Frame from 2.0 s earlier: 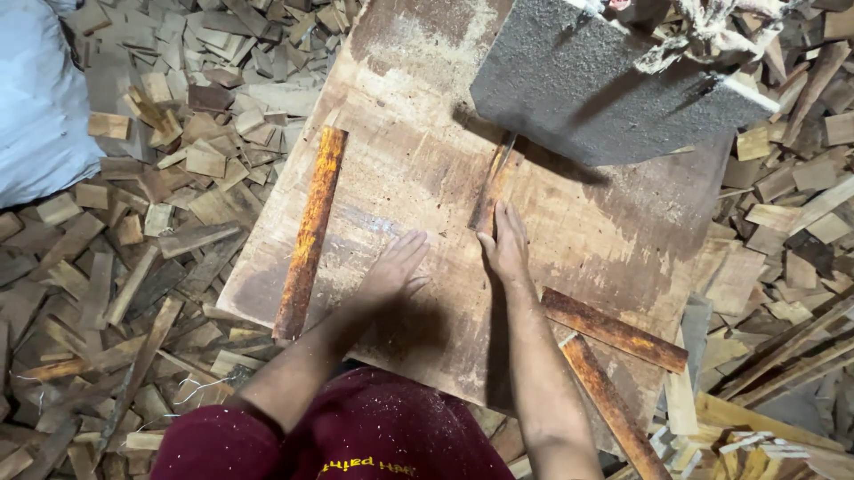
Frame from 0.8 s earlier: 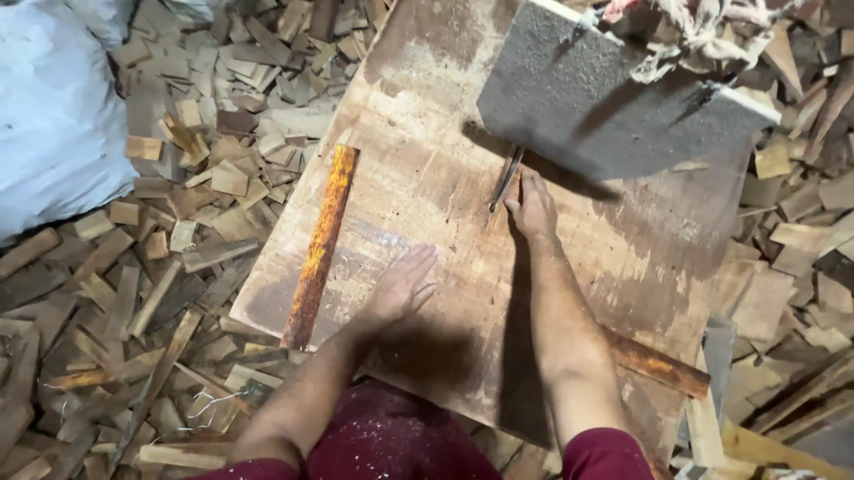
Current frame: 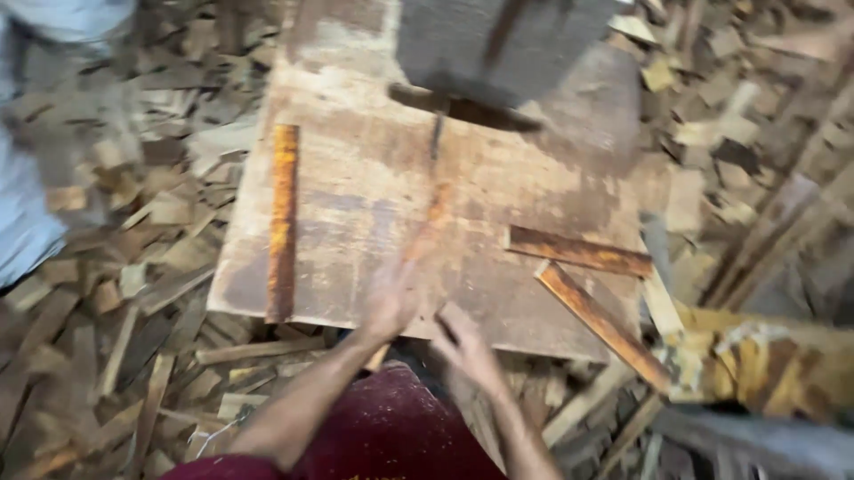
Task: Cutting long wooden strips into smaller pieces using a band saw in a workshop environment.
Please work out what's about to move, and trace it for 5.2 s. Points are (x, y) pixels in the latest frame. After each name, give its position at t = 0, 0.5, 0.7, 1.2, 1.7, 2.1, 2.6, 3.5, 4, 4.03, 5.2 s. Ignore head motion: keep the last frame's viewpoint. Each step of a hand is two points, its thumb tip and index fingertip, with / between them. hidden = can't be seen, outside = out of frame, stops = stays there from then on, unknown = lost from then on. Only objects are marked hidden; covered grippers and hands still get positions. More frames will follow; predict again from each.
pale orange-brown wooden strip: (412, 267) (309, 220) (318, 216) (316, 235) stops
dark reddish-brown wooden strip: (580, 252) (583, 251) (570, 245) (433, 255) (432, 250) (431, 249) (433, 243) (434, 230) (437, 214) (436, 213) (443, 156)
left hand: (410, 293)/(411, 258) (328, 257)/(307, 218) (331, 250)/(304, 215) (407, 290)/(396, 265) (430, 300)/(419, 263) (426, 289)/(419, 256) (428, 283)/(422, 249) (432, 271)/(424, 238) (434, 250)/(426, 219) (434, 248)/(426, 216) (424, 227)/(424, 204)
right hand: (435, 339)/(443, 311) (534, 253)/(548, 223) (522, 239)/(532, 212) (430, 306)/(421, 278) (417, 369)/(436, 301) (423, 347)/(436, 300) (426, 338)/(437, 292) (428, 327)/(438, 281) (432, 305)/(440, 261) (432, 303)/(440, 259) (441, 231)/(451, 189)

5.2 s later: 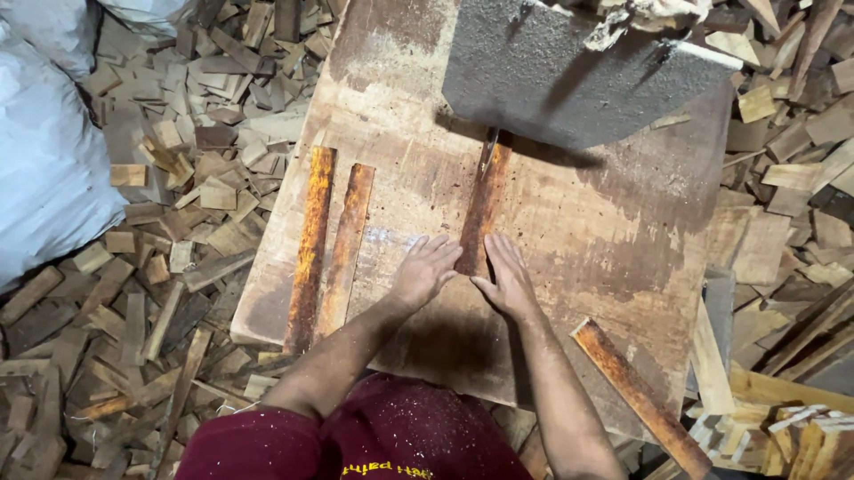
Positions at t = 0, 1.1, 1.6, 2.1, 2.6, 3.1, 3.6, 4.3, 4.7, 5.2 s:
dark reddish-brown wooden strip: (487, 193) (495, 148) (496, 144) (497, 143) (484, 214) (435, 305) (334, 259) (330, 275) stops
orange wooden strip with dark edge: (646, 404) (646, 404) (646, 404) (646, 404) (646, 404) (646, 404) (544, 366) (479, 331) (465, 307) (463, 300)
left hand: (456, 273)/(459, 247) (457, 232)/(453, 202) (429, 241)/(420, 216) (425, 239)/(413, 211) (419, 290)/(411, 259) (419, 356)/(419, 318) (352, 311)/(331, 275) (432, 430)/(453, 377) (439, 409)/(439, 353) (442, 402)/(442, 347)
right hand: (473, 278)/(490, 235) (483, 223)/(500, 182) (484, 205)/(504, 162) (490, 186)/(508, 146) (465, 301)/(477, 273) (551, 383)/(570, 370) (528, 377)/(541, 345) (466, 382)/(480, 347) (445, 405)/(462, 347) (452, 396)/(465, 341)

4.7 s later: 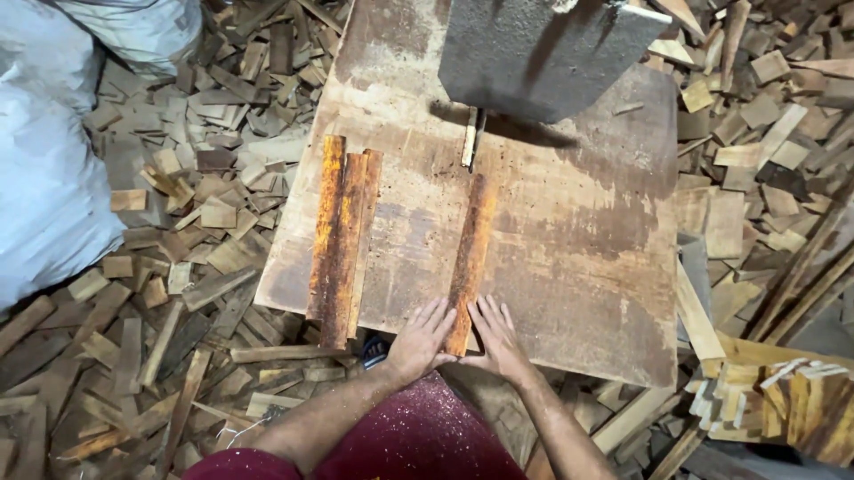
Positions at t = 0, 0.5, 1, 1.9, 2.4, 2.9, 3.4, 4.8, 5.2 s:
orange wooden strip with dark edge: (471, 264) (469, 257) (471, 251) (475, 224) (480, 200) (481, 179) (484, 157) (486, 138) (488, 143)
left hand: (455, 363)/(451, 309) (458, 355)/(453, 302) (460, 354)/(453, 301) (467, 323)/(457, 272) (470, 289)/(464, 240) (473, 265)/(465, 217) (477, 239)/(470, 193) (363, 244)/(329, 216) (369, 236)/(338, 206)
right hand: (460, 361)/(472, 303) (466, 350)/(474, 295) (467, 348)/(475, 292) (470, 317)/(477, 264) (476, 286)/(482, 234) (476, 264)/(484, 212) (481, 239)/(488, 189) (486, 188)/(493, 138) (487, 173)/(495, 134)

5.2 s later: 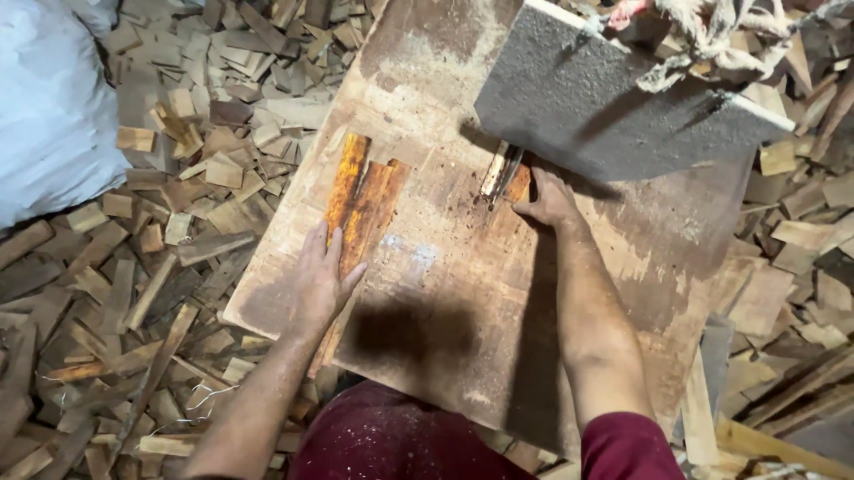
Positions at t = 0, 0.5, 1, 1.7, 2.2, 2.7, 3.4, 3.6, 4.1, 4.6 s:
bright orange mottled wooden strip: (334, 220) (334, 220) (304, 252) (300, 298) (315, 306) (337, 360) (309, 404) (303, 414) (240, 295) (273, 243)
pale orange-brown wooden strip: (368, 247) (368, 247) (346, 269) hidden hidden hidden hidden hidden hidden hidden
dark reddish-brown wooden strip: (354, 247) (354, 247) (323, 283) (330, 317) (324, 325) (340, 376) (325, 408) (301, 428) (241, 301) (295, 265)
orange wooden strip with dark edge: (522, 173) (489, 250) (446, 338) (381, 271) (352, 290) (365, 341) (355, 377) (343, 399) (358, 310) (370, 241)
left hand: (363, 265)/(334, 226) (366, 263)/(334, 225) (335, 341)/(290, 301) (331, 374)/(294, 346) (348, 372)/(329, 355) (387, 407)/(390, 380) (332, 472)/(312, 421) (327, 473)/(320, 418) (287, 370)/(246, 323) (311, 317)/(272, 266)
right hand: (513, 205)/(532, 161) (458, 325)/(484, 280) (425, 429)/(454, 398) (395, 349)/(397, 329) (372, 380)/(374, 357) (403, 401)/(396, 371) (359, 425)/(361, 413) (344, 451)/(338, 435) unknown

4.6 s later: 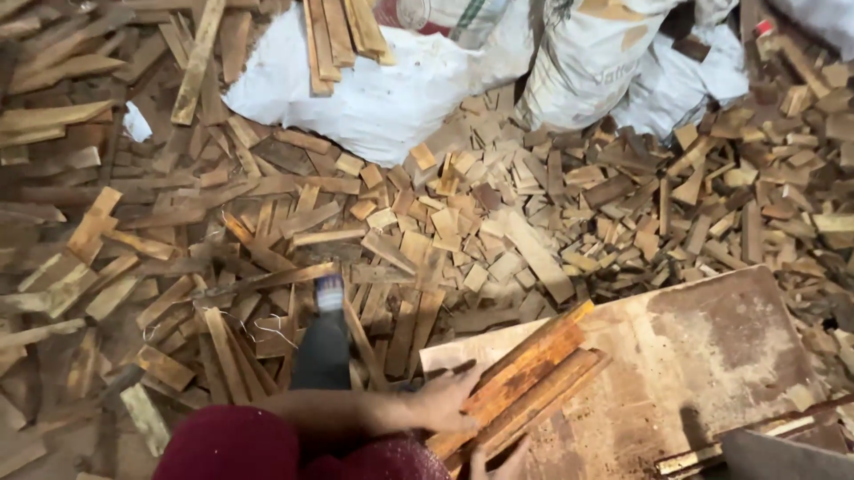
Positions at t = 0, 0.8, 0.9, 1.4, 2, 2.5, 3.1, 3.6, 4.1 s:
bright orange mottled wooden strip: (518, 363) (414, 208) (406, 170) outside outside hidden hidden hidden hidden
dark reddish-brown wooden strip: (510, 387) (422, 217) (414, 181) outside outside hidden hidden hidden hidden
orange wooden strip with dark edge: (536, 407) (434, 208) (423, 172) outside outside hidden hidden hidden hidden
left hand: (472, 423)/(479, 359) (375, 251)/(396, 238) (364, 218)/(382, 211) (324, 29)/(368, 18) outside outside (314, 68)/(322, 78) (259, 216)/(258, 220) (264, 294)/(269, 294)
right hand: (489, 461)/(532, 456) (404, 252)/(421, 254) (387, 212)/(407, 214) (364, 64)/(398, 53) outside outside (478, 164)/(482, 168) (455, 295)/(487, 290) (448, 330)/(457, 324)

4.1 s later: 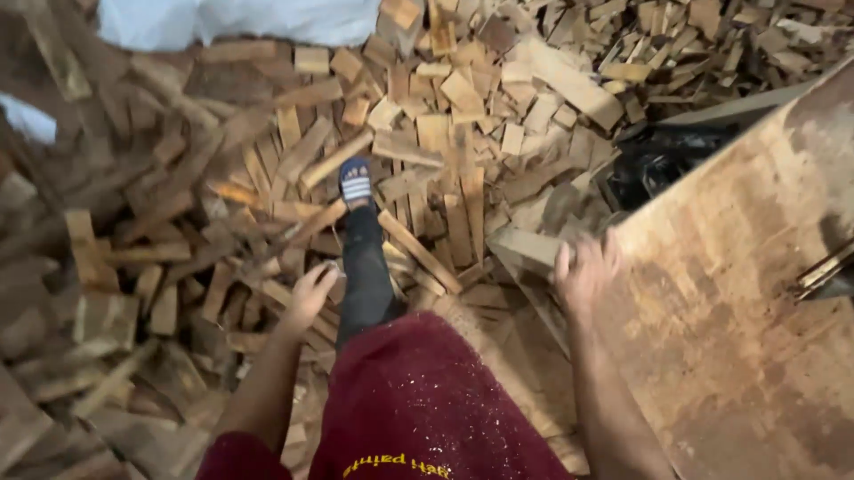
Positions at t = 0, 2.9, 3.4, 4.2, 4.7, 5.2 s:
tapered light wooden plank: hidden (567, 399) (718, 382) (780, 349) (787, 334) (793, 335)
left hand: (337, 276)/(337, 269) (566, 399)/(553, 357) (678, 400)/(702, 367) (739, 375)/(757, 336) (746, 367)/(765, 329) (755, 367)/(771, 328)
right hand: (566, 246)/(575, 236) outside/(558, 468) (651, 429)/(677, 421) (702, 391)/(733, 384) (701, 380)/(734, 373) (706, 379)/(741, 373)

